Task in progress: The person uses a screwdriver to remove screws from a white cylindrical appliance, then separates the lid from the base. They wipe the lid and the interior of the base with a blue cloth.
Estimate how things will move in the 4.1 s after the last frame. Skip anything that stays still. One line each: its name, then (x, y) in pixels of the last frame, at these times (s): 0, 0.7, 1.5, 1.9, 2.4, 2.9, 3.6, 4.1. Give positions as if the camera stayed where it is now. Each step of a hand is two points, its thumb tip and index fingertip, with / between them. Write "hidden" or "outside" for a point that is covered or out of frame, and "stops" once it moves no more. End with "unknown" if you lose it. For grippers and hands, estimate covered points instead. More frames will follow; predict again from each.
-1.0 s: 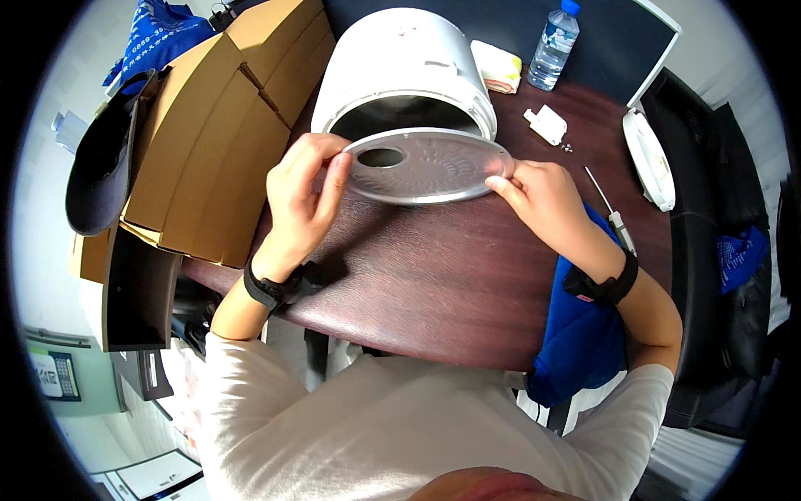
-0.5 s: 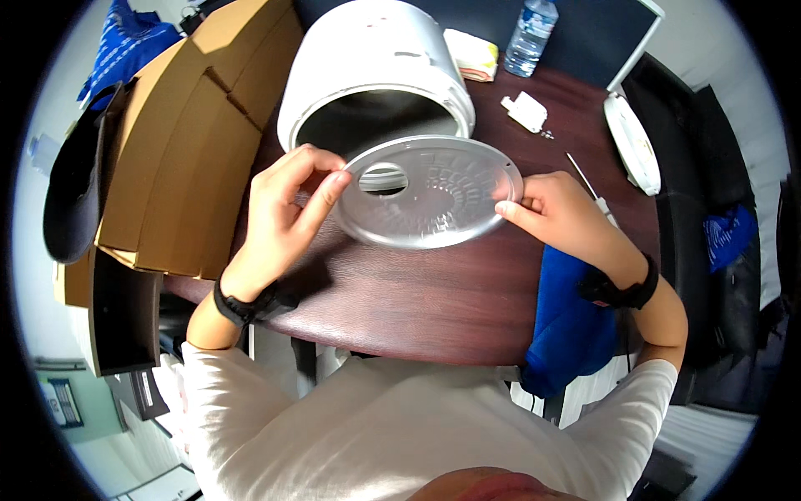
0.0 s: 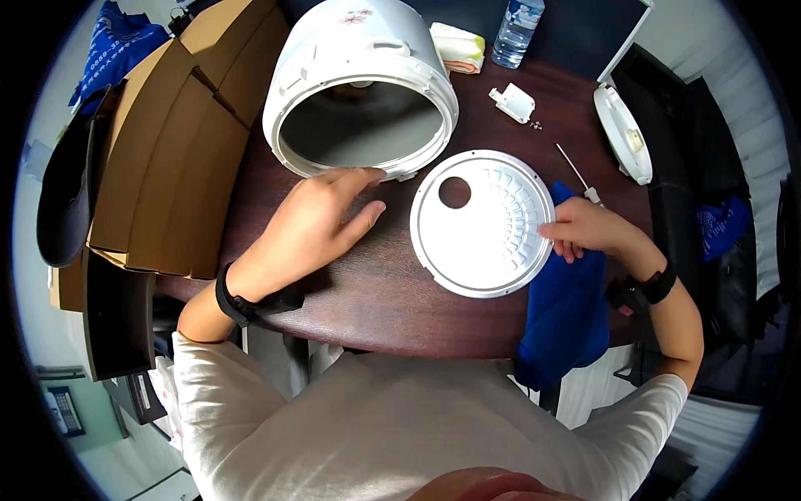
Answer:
white cylindrical appliance base: (360, 85) (366, 83) (363, 84) (348, 70) (348, 70) (348, 70) (348, 70) (360, 82)
round metal inner lid: (482, 223) (386, 177) stops
blue cloth: (563, 301) (561, 294) (432, 287) (266, 340) (232, 293) (147, 184) (283, 148) (308, 148)
left hand: (373, 207)/(380, 174) (332, 124)/(353, 38) (368, 111)/(391, 35) (416, 284)/(462, 250) (420, 203)/(415, 174) (376, 149)/(395, 108) (334, 64)/(351, 14) (370, 54)/(396, 37)
right hand: (539, 230)/(547, 246) (545, 203)/(563, 189) (517, 214)/(522, 204) (451, 274)/(433, 213) (443, 218)/(447, 170) (415, 129)/(388, 148) (414, 118)/(426, 127) (442, 95)/(459, 106)

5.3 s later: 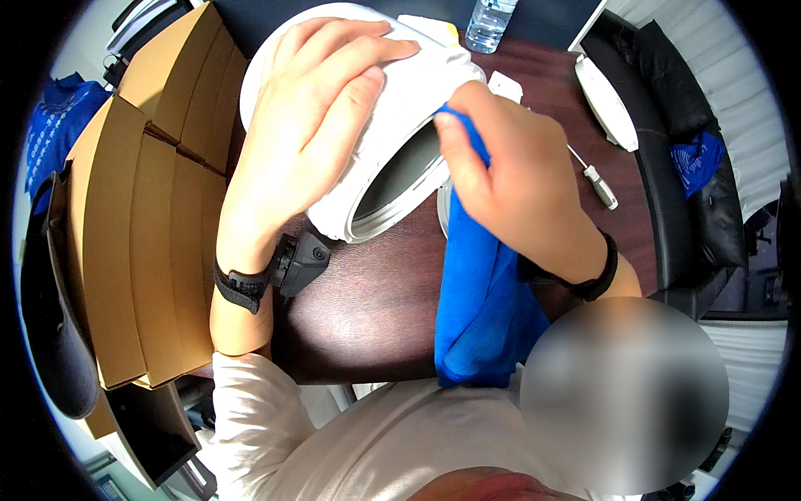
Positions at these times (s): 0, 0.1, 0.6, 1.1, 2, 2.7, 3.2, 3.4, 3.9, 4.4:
blue cloth: (479, 286) (477, 289) (480, 285) (495, 255) (499, 252) (497, 258) (492, 261) (494, 260) (482, 269) (493, 262)
left hand: (366, 80)/(395, 48) (375, 79)/(405, 50) (364, 86)/(395, 53) (360, 85)/(391, 53) (361, 90)/(391, 57) (420, 149)/(398, 58) (419, 153)/(400, 59) (417, 155)/(399, 59) (414, 158)/(402, 59) (398, 172)/(400, 64)
right hand: (438, 127)/(456, 118) (426, 140)/(441, 130) (432, 129)/(450, 124) (482, 98)/(494, 103) (484, 97)/(496, 106) (484, 112)/(492, 126) (483, 104)/(488, 117) (481, 100)/(484, 115) (478, 121)/(478, 133) (480, 104)/(487, 116)

